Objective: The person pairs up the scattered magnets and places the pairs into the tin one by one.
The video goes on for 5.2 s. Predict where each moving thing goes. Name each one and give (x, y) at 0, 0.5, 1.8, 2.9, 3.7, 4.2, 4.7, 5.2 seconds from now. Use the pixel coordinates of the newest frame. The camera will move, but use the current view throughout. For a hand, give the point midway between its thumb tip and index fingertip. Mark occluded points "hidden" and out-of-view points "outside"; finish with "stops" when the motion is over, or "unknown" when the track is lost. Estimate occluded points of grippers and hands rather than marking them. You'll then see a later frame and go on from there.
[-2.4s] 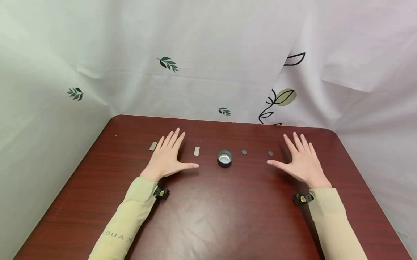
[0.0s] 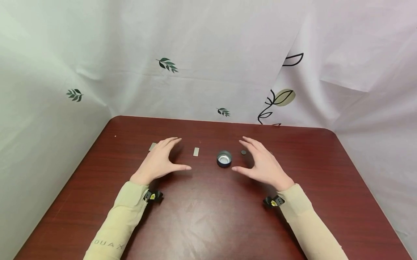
rectangular silver magnet: (152, 146) (152, 146) (152, 146) (152, 146) (153, 147) (153, 147) (157, 152) (164, 155)
left hand: (181, 154) (177, 154) (168, 151) (152, 148) (147, 146) (150, 147) (154, 153) (161, 156)
right hand: (234, 155) (225, 155) (205, 151) (196, 146) (192, 146) (190, 151) (191, 153) (189, 155)

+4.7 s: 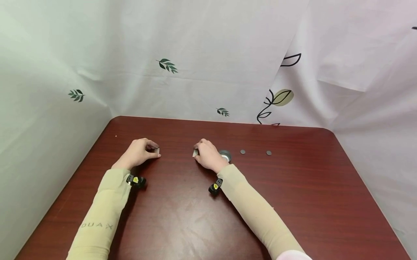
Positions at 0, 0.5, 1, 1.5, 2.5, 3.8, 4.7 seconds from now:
rectangular silver magnet: (157, 151) (164, 154) stops
rectangular silver magnet: (195, 153) (193, 155) (188, 156) (183, 156) (176, 156) (176, 156) (173, 156)
left hand: (154, 152) (162, 155) (164, 156) (162, 155) stops
right hand: (191, 152) (188, 154) (183, 156) (178, 157) (171, 157) stops

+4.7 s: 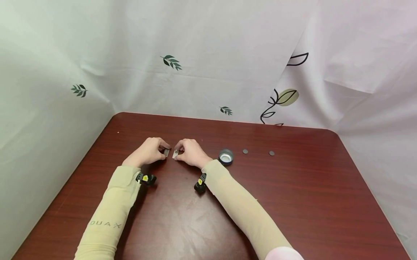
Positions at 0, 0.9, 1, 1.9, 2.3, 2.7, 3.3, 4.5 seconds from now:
rectangular silver magnet: (175, 154) (174, 155) (175, 154) hidden hidden (185, 157) (182, 155) (172, 154)
right hand: (170, 155) (168, 155) (168, 155) (175, 153) (180, 157) (180, 159) (177, 157) (171, 155)

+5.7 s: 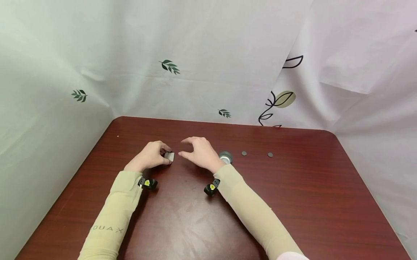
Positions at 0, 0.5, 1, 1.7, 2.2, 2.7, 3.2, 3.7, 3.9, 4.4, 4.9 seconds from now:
right hand: (176, 148) (184, 144) (194, 141) (211, 137) (219, 139) (224, 149) (222, 160) stops

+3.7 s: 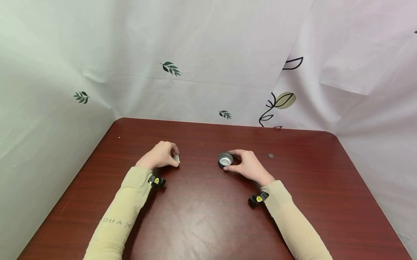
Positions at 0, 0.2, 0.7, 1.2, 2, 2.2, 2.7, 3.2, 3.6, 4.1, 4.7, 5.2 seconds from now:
rectangular silver magnet: hidden hidden hidden (173, 158) (173, 158) (174, 158) (182, 156) (189, 156) (193, 157) (198, 156) (203, 157) (210, 157)
rectangular silver magnet: (177, 159) (177, 159) (177, 158) (177, 158) (177, 158) (178, 158) (186, 156) (193, 156) (197, 156) (202, 156) (207, 157) (213, 157)
left hand: (172, 160) (172, 160) (173, 160) (172, 160) (171, 160) (173, 159) (181, 157) (188, 158) (193, 157) (199, 158) (203, 158) (210, 158)

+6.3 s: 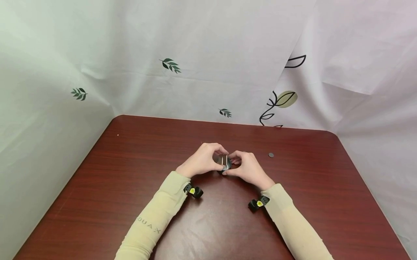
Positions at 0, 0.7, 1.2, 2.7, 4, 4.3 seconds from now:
left hand: (224, 162) (225, 163) (221, 159) (222, 157) (248, 159) (251, 155)
right hand: (222, 167) (222, 167) (222, 168) (235, 160) (261, 155) (266, 153)

